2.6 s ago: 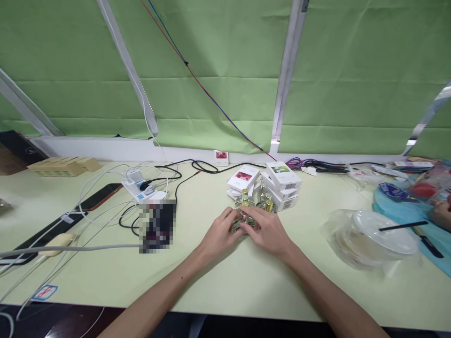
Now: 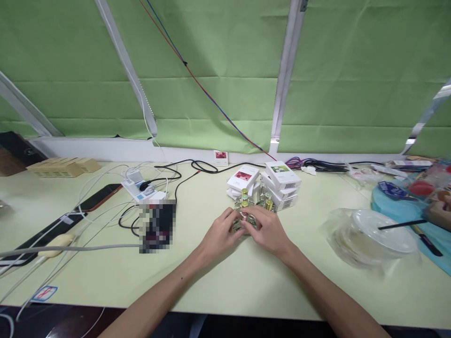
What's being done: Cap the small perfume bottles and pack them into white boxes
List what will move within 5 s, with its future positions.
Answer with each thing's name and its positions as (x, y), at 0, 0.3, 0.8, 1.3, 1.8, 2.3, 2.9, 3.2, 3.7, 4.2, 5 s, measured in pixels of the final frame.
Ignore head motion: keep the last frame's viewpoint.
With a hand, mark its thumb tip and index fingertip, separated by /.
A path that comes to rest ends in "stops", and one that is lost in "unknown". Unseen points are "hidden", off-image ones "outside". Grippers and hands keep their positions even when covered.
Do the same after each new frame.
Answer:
left hand: (244, 227)/(243, 225) (244, 227)/(243, 225) (244, 227)/(243, 226) (245, 228)/(244, 224) (246, 228)/(244, 224) (246, 228)/(243, 225) (247, 229)/(245, 223) (246, 229)/(245, 223) (247, 229)/(243, 225) (245, 226)/(241, 219) (235, 229)/(242, 214)
right hand: (245, 220)/(240, 213) (243, 220)/(240, 213) (244, 217)/(242, 215) (245, 218)/(240, 214) (247, 218)/(240, 213) (245, 216)/(244, 217) (250, 217)/(240, 216) (248, 215)/(241, 216) (246, 216)/(244, 216) (261, 205)/(255, 206) (272, 195)/(269, 195)

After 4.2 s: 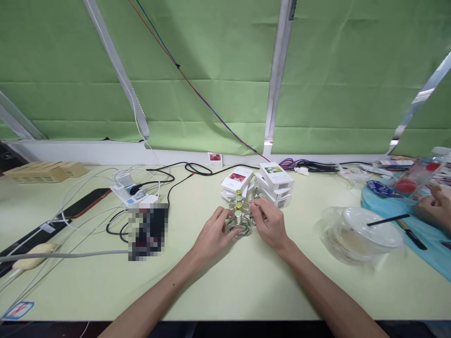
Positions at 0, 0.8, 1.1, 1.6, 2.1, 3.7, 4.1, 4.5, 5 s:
small glass perfume bottle with silver cap: (238, 225) (239, 225) (239, 225) (239, 225) (239, 225) (237, 225) (237, 224) (236, 224) (226, 214)
bunch of small glass perfume bottles: (238, 203) (238, 203) (238, 203) (238, 203) (238, 203) (233, 207) (230, 210) (226, 212) (215, 204)
small glass perfume bottle with gold cap: (262, 205) (262, 205) (262, 205) (262, 205) (262, 205) (257, 215) (256, 214) stops
left hand: (239, 228)/(235, 221) (230, 231)/(236, 216) (224, 216)/(228, 210) (225, 204)/(228, 200) (219, 201)/(223, 204) (239, 235)/(232, 197) unknown
right hand: (254, 206)/(248, 207) (265, 195)/(263, 196) (264, 194)/(262, 195) (272, 195)/(265, 200) (272, 195)/(266, 198) (267, 194)/(261, 205) (267, 195)/(260, 206) (263, 195)/(260, 209) (261, 198)/(263, 211)

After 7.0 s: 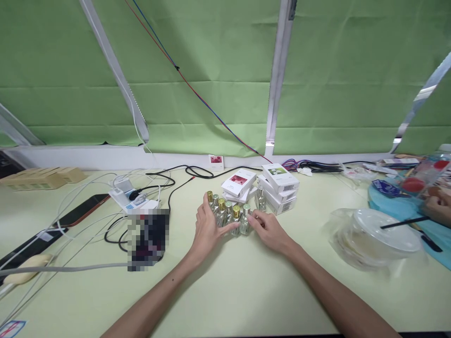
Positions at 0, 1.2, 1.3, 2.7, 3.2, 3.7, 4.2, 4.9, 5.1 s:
bunch of small glass perfume bottles: (215, 206) (212, 204) (213, 203) (203, 209) stops
small glass perfume bottle with silver cap: (245, 222) (242, 218) (242, 217) (244, 217) (244, 217) (244, 217) (244, 216) (251, 212) (252, 211)
left hand: (238, 220)/(209, 192) (232, 210)/(204, 193) (226, 207)/(205, 194) (255, 250)/(247, 258) (250, 242)/(244, 251) (246, 240)/(245, 249) stops
right hand: (248, 216)/(259, 227) (246, 218)/(249, 224) (248, 216)/(250, 225) (256, 209)/(261, 224) (263, 206)/(260, 204) (261, 205)/(261, 196) (247, 211)/(251, 199) (256, 217)/(247, 195) (263, 213)/(247, 196)

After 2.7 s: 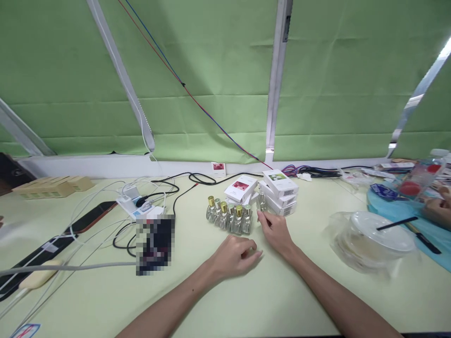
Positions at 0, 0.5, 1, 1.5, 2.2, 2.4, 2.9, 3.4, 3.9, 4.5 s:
small glass perfume bottle with silver cap: (247, 222) (247, 222) (247, 222) (247, 220) (253, 216) (255, 215) hidden hidden hidden hidden
left hand: (258, 253)/(251, 261) (253, 246)/(248, 255) (250, 243)/(248, 253) (249, 244)/(247, 254) (249, 246)/(249, 254) stops
right hand: (258, 212)/(264, 228) (265, 210)/(262, 209) (263, 210)/(263, 200) (250, 215)/(253, 203) (259, 221)/(249, 200) (265, 217)/(249, 200) (241, 212)/(234, 210) (247, 211)/(241, 212) (248, 208)/(241, 208) (220, 209)/(227, 208)

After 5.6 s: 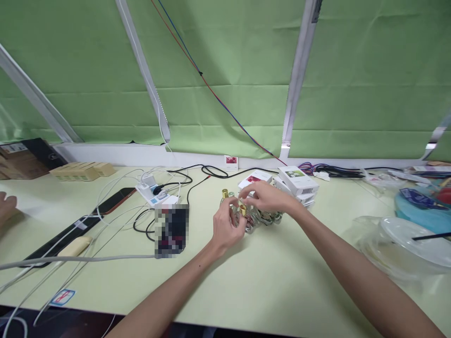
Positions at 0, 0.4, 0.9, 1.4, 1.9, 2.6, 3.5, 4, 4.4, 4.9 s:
white box with red picture: (256, 179) (251, 184) (249, 187) (251, 186) (238, 176) (257, 238) (266, 251) (264, 243) (264, 241) (265, 237)
left hand: (240, 216)/(239, 205) (244, 216)/(242, 207) (246, 215)/(243, 207) (245, 214)/(244, 207) (245, 213)/(245, 208) (250, 222)/(248, 216) (252, 219)/(248, 211) (249, 217)/(244, 210) (248, 215)/(243, 208) (247, 214)/(242, 205)
right hand: (246, 201)/(239, 202) (263, 186)/(244, 177) (258, 190)/(246, 185) (259, 189)/(249, 184) (255, 182)/(237, 163) (280, 253)/(257, 218) (282, 271)/(265, 242) (272, 262)/(262, 239) (268, 260)/(260, 236) (262, 257)/(256, 231)

